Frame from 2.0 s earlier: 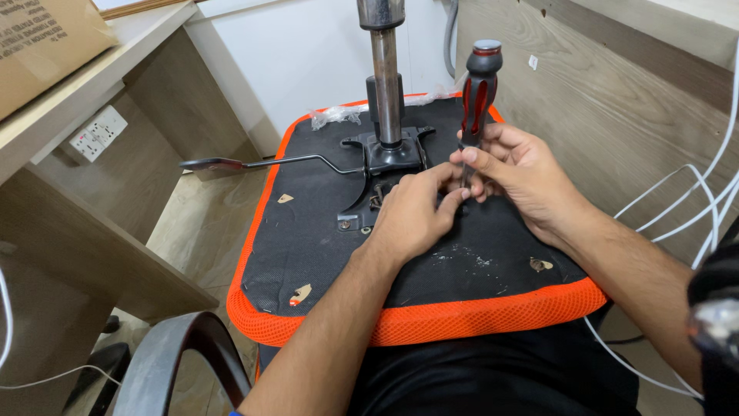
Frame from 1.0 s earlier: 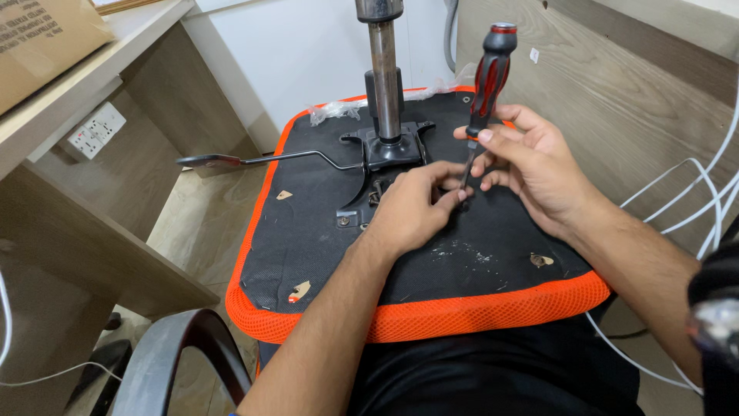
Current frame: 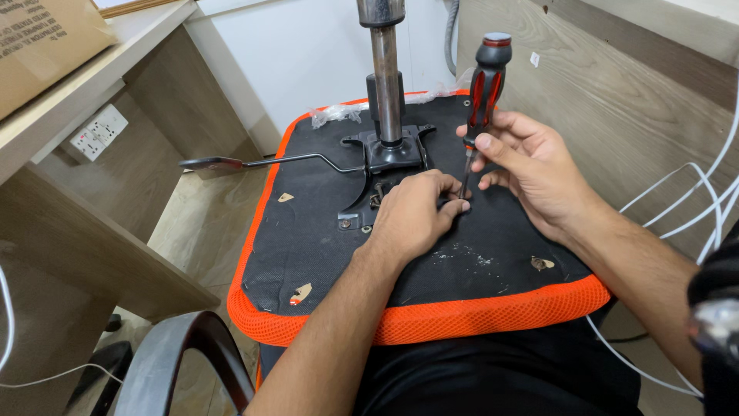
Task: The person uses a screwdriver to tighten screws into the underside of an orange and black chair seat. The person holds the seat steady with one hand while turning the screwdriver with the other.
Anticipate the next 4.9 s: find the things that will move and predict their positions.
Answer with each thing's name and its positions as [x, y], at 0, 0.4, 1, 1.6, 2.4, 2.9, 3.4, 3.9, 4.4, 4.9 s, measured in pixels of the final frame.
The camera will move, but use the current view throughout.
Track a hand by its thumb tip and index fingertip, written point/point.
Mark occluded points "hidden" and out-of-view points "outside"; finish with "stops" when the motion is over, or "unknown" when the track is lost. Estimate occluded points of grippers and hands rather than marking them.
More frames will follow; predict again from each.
left hand: [469, 206]/[460, 197] [470, 208]/[452, 206] [471, 205]/[452, 205] [466, 196]/[455, 199] [468, 189]/[473, 182] [469, 193]/[472, 183] [469, 192]/[474, 183] [463, 197]/[463, 187] [463, 191]/[466, 155] [467, 189]/[468, 187]

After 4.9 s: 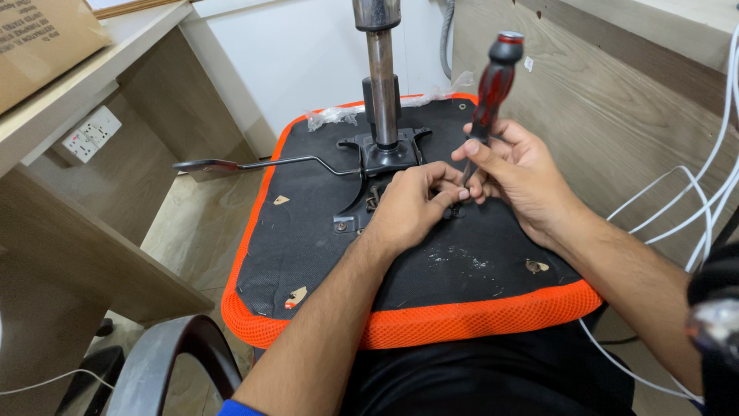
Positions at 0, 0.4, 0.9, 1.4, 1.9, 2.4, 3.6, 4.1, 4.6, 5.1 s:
red and black screwdriver: [492, 92] [494, 97] [478, 92] [480, 89] [480, 90] [484, 88] [473, 89] [485, 89] [501, 90] [495, 86]
left hand: [463, 190]/[464, 188] [464, 195]/[460, 189] [464, 192]/[465, 185] [463, 193]/[464, 185] [460, 192]/[462, 187] [462, 192]/[463, 185] [462, 196]/[462, 191] [463, 209]/[460, 198] [467, 205]/[458, 197] [467, 202]/[457, 194]
right hand: [473, 145]/[468, 134] [473, 148]/[479, 128] [475, 143]/[472, 133] [478, 138]/[473, 127] [472, 142]/[462, 133] [476, 140]/[467, 129] [479, 139]/[463, 131] [478, 136]/[473, 130] [473, 141]/[461, 125] [478, 138]/[484, 126]

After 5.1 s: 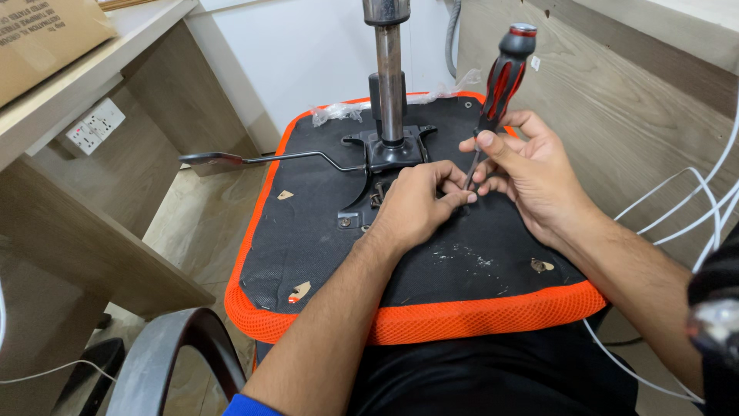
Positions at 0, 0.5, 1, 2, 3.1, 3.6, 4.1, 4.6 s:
red and black screwdriver: [503, 83] [497, 82] [483, 82] [489, 82] [465, 83] [473, 82] [473, 79] [483, 76]
right hand: [485, 136]/[491, 123] [485, 132]/[488, 124] [484, 136]/[477, 123] [482, 135]/[471, 126] [473, 126]/[461, 125] [465, 134]/[470, 119] [473, 130]/[476, 120] [476, 129]/[471, 121]

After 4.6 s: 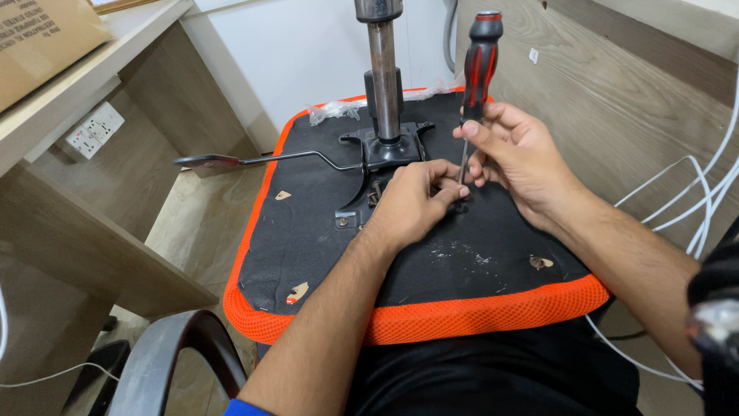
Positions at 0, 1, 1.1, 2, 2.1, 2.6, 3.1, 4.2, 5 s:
red and black screwdriver: [478, 74] [468, 81] [468, 82] [458, 81] [464, 77] [471, 78] [489, 79] [471, 79] [470, 83]

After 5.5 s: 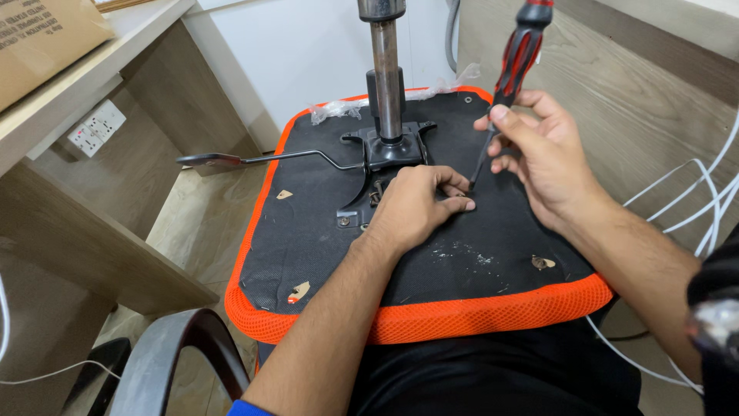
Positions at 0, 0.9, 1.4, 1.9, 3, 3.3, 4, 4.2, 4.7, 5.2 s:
red and black screwdriver: [516, 62] [539, 66] [517, 76] [512, 80] [511, 83] [513, 83] [607, 49] [643, 49] [588, 61] [582, 59]
left hand: [473, 208]/[466, 188] [418, 156]/[414, 156] [426, 192]/[426, 191] [435, 191]/[424, 184] [358, 190]/[369, 174] [348, 209]/[368, 178] [364, 182]/[363, 177] [387, 174]/[381, 168] [460, 202]/[457, 188] [473, 194]/[468, 189]
right hand: [498, 112]/[500, 102] [508, 108]/[520, 105] [493, 122]/[504, 115] [490, 125]/[500, 119] [491, 127]/[502, 123] [493, 125]/[503, 122] [571, 84]/[594, 80] [594, 81]/[617, 82] [555, 97]/[577, 86] [551, 99]/[569, 87]

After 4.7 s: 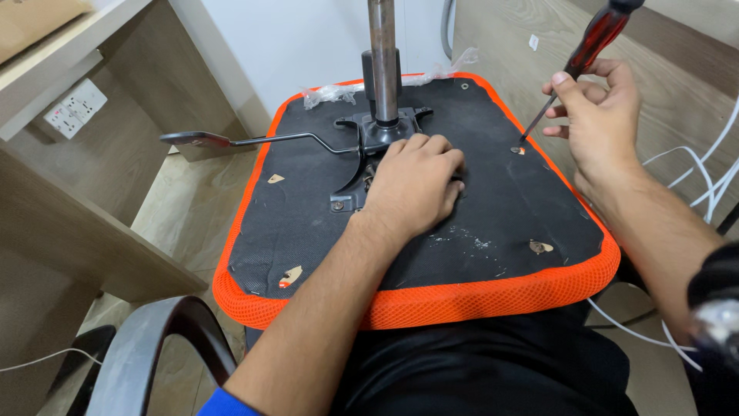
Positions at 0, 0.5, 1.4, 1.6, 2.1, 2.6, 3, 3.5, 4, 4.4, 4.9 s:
red and black screwdriver: [593, 40] [587, 38] [583, 39] [581, 38] [571, 37] [561, 35] [533, 38] [536, 36] [559, 35] stops
left hand: [457, 186]/[454, 172] [471, 179]/[465, 174] [471, 179]/[467, 180] stops
right hand: [557, 78]/[580, 68] [553, 81]/[572, 68] [547, 81]/[566, 67] [546, 81]/[566, 68] [542, 81]/[551, 74] [534, 78]/[554, 67] [521, 78]/[530, 70] [524, 75]/[527, 71] [532, 75]/[550, 67] [539, 72]/[550, 60] [539, 70]/[535, 65]

